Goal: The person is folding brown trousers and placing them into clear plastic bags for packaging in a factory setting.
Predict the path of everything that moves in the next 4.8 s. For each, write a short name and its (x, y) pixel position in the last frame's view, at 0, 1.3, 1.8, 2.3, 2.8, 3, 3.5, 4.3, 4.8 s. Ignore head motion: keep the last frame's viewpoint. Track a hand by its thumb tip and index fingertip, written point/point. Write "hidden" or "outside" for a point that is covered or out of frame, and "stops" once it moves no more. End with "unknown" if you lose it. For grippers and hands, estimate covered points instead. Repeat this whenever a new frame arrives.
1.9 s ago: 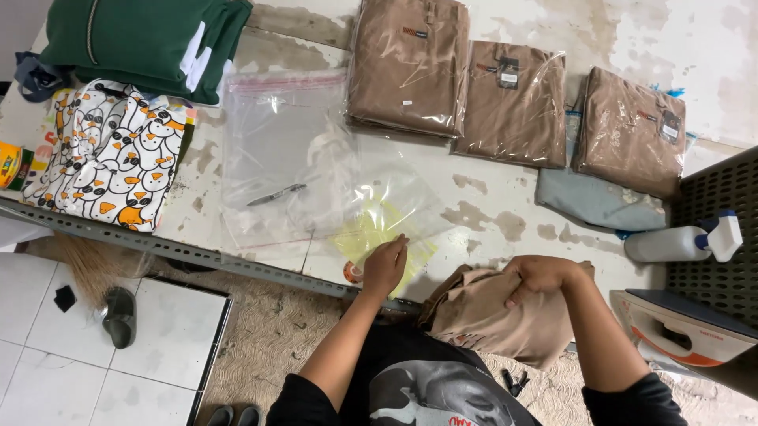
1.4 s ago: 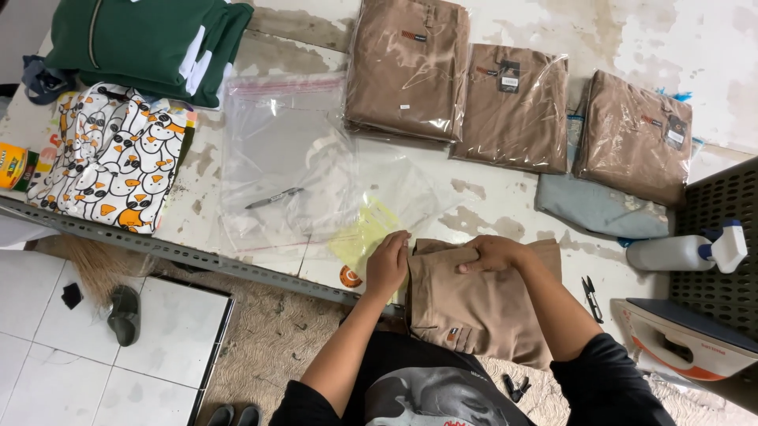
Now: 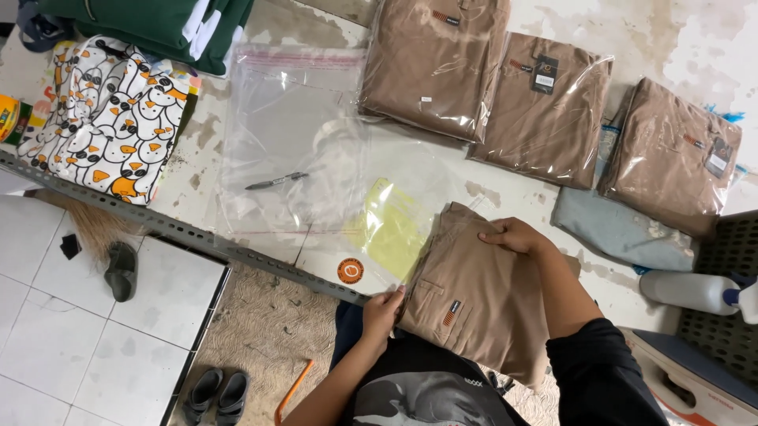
folded brown trousers: (486, 293) (493, 269) (492, 275) (496, 276) (494, 278) (490, 276) (480, 278) (466, 267) (464, 262)
clear plastic bag: (403, 219) (388, 207) (389, 212) (390, 206) (387, 213) (383, 211) (376, 214) stops
left hand: (404, 287)/(394, 312) (387, 275)/(378, 268) (393, 277)/(376, 272) (383, 265)/(374, 273) (387, 269)/(379, 273) (387, 264)/(374, 274) (378, 261)/(367, 266) (375, 263)/(365, 273) (371, 266)/(363, 269)
right hand: (479, 238)/(484, 242) (434, 307)/(420, 295) (429, 302)/(421, 292) (436, 302)/(432, 287) (437, 314)/(427, 301) (433, 313)/(425, 303) (424, 318)/(415, 308) (408, 296)/(399, 285) (404, 291)/(394, 280)

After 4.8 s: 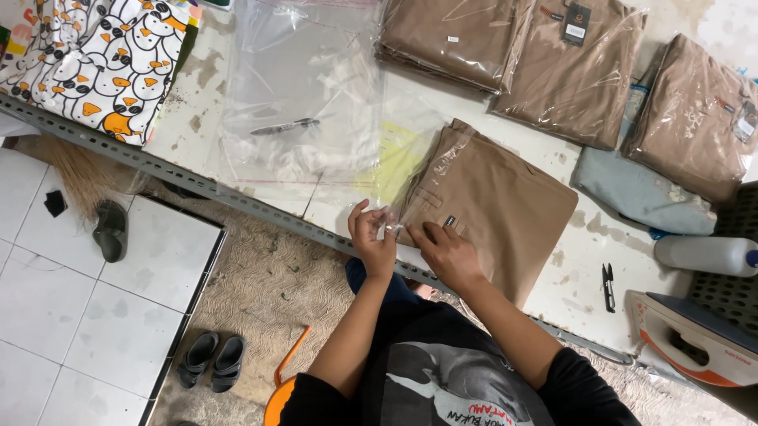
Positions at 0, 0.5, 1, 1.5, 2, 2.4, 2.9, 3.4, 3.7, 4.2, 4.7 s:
folded brown trousers: (489, 211) (488, 207) (485, 202) (480, 202) (474, 207) (475, 208) (477, 197) (476, 207) stops
clear plastic bag: (397, 156) (396, 154) (393, 153) (389, 153) (393, 149) (390, 150) (393, 144) (396, 147) (397, 147) (399, 138) (400, 141)
left hand: (389, 213)/(381, 216) (385, 220)/(382, 215) (388, 230)/(387, 228) (389, 232)/(387, 229) (381, 241)/(382, 233) (428, 175)/(418, 143) (430, 138)/(426, 136) (430, 131)/(426, 134) (430, 128)/(427, 134) (435, 124)/(436, 114) (442, 138)/(443, 118)
right hand: (423, 241)/(413, 229) (424, 235)/(411, 219) (415, 228)/(405, 216) (406, 239)/(398, 222) (487, 139)/(500, 122) (462, 148)/(478, 147) (445, 148)/(462, 132) (447, 144)/(449, 149) (451, 140)/(452, 140) (451, 142)/(449, 132) (445, 142)/(449, 131)

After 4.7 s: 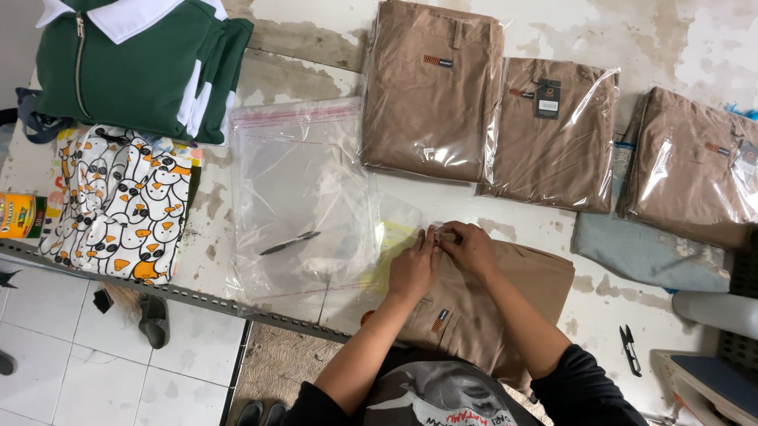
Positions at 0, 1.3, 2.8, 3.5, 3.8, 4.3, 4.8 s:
folded brown trousers: (480, 305) (479, 303) (486, 317) (467, 347) stops
clear plastic bag: (397, 251) (389, 261) (436, 231) (448, 243) (450, 242) (443, 249) (446, 247)
left hand: (434, 250)/(433, 227) (386, 330)/(371, 316) (421, 286)/(398, 271) (416, 293)/(407, 274) (420, 292)/(417, 269) (415, 290)/(417, 274) (405, 286)/(401, 270)
right hand: (440, 243)/(442, 229) (451, 242)/(438, 223) (509, 255)/(509, 234) (511, 298)/(522, 269) (436, 302)/(429, 271) (427, 287)/(417, 283) (437, 305)/(427, 298)

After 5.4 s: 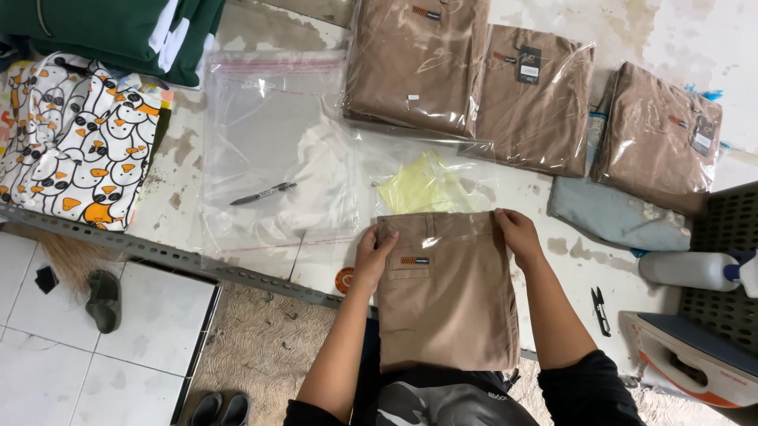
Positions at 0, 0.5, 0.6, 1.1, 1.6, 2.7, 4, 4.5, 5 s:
folded brown trousers: (447, 290) (447, 290) (447, 290) (446, 296) (445, 306) (445, 306) (452, 276) (440, 306) (440, 300)
clear plastic bag: (429, 189) (432, 195) (433, 194) (434, 203) (441, 216) (443, 222) (449, 208) (431, 227) (428, 240)
left hand: (400, 229)/(387, 220) (403, 233)/(389, 219) (403, 234)/(388, 220) (391, 253)/(383, 231) (389, 271)/(384, 244) (396, 283)/(397, 252) (413, 234)/(401, 234) (393, 283)/(387, 277) (402, 311)/(390, 294)
right hand: (495, 207)/(498, 211) (492, 236)/(486, 225) (492, 235)/(487, 223) (492, 256)/(487, 242) (534, 234)/(480, 247) (503, 237)/(493, 234) (499, 232)/(502, 229) (487, 267)/(482, 273) (500, 312)/(495, 307)

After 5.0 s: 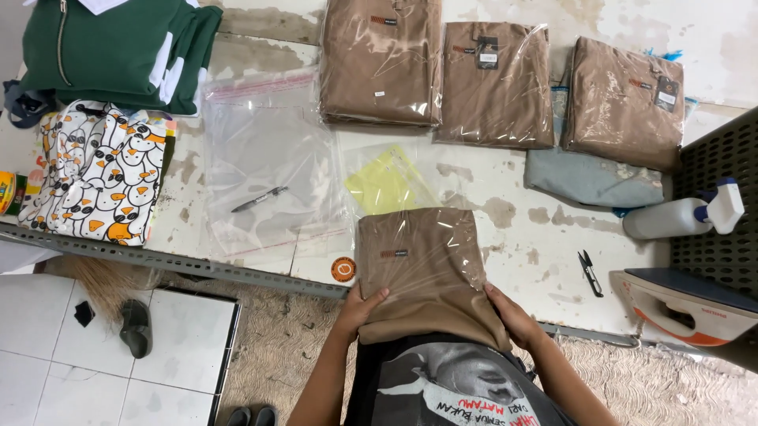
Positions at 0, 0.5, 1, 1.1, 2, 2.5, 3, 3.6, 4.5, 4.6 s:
folded brown trousers: (426, 277) (424, 245) (417, 245) (417, 244) (420, 241) (423, 234) (416, 229) (413, 226) (401, 221) (400, 230)
clear plastic bag: (409, 222) (412, 203) (406, 202) (406, 201) (409, 197) (416, 193) (413, 192) (405, 196) (390, 168) (391, 171)
left hand: (390, 289)/(381, 278) (374, 262)/(366, 272) (394, 289)/(380, 282) (390, 289)/(370, 284) (478, 261)/(495, 255) (491, 258)/(481, 261) (491, 278)/(489, 270) (481, 245)/(479, 239) (359, 216)/(383, 211) (344, 223)/(351, 223)
right hand: (482, 280)/(483, 280) (456, 265)/(484, 245) (467, 269)/(473, 263) (474, 262)/(496, 244) (472, 283)/(499, 277) (496, 275)/(506, 265) (481, 279)/(479, 284) (464, 262)/(468, 275) (369, 273)/(382, 255) (338, 282)/(344, 260)

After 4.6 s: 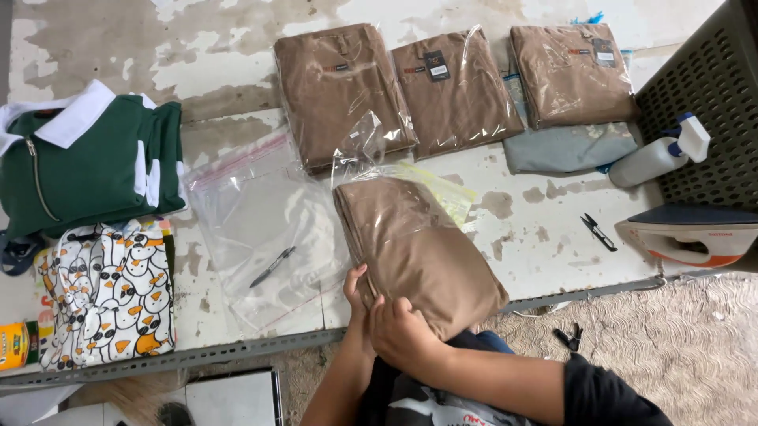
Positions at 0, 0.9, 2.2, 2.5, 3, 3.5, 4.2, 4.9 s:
folded brown trousers: (417, 254) (402, 265) (408, 273) (412, 284) (401, 220) stops
clear plastic bag: (391, 204) (384, 217) (397, 250) (409, 274) (401, 220) stops
left hand: (363, 265)/(369, 263) (372, 273)/(358, 269) (374, 302)/(382, 298) (385, 343)/(379, 330) (374, 290)/(364, 289) (374, 292)/(375, 301) (375, 296)/(378, 279) (389, 297)/(396, 276)
right hand: (378, 323)/(377, 300) (449, 214)/(448, 224) (467, 288)/(458, 279) (480, 324)/(482, 302) (465, 263)/(464, 258) (460, 274)/(464, 270) (473, 266)/(461, 259) (426, 289)/(420, 278)

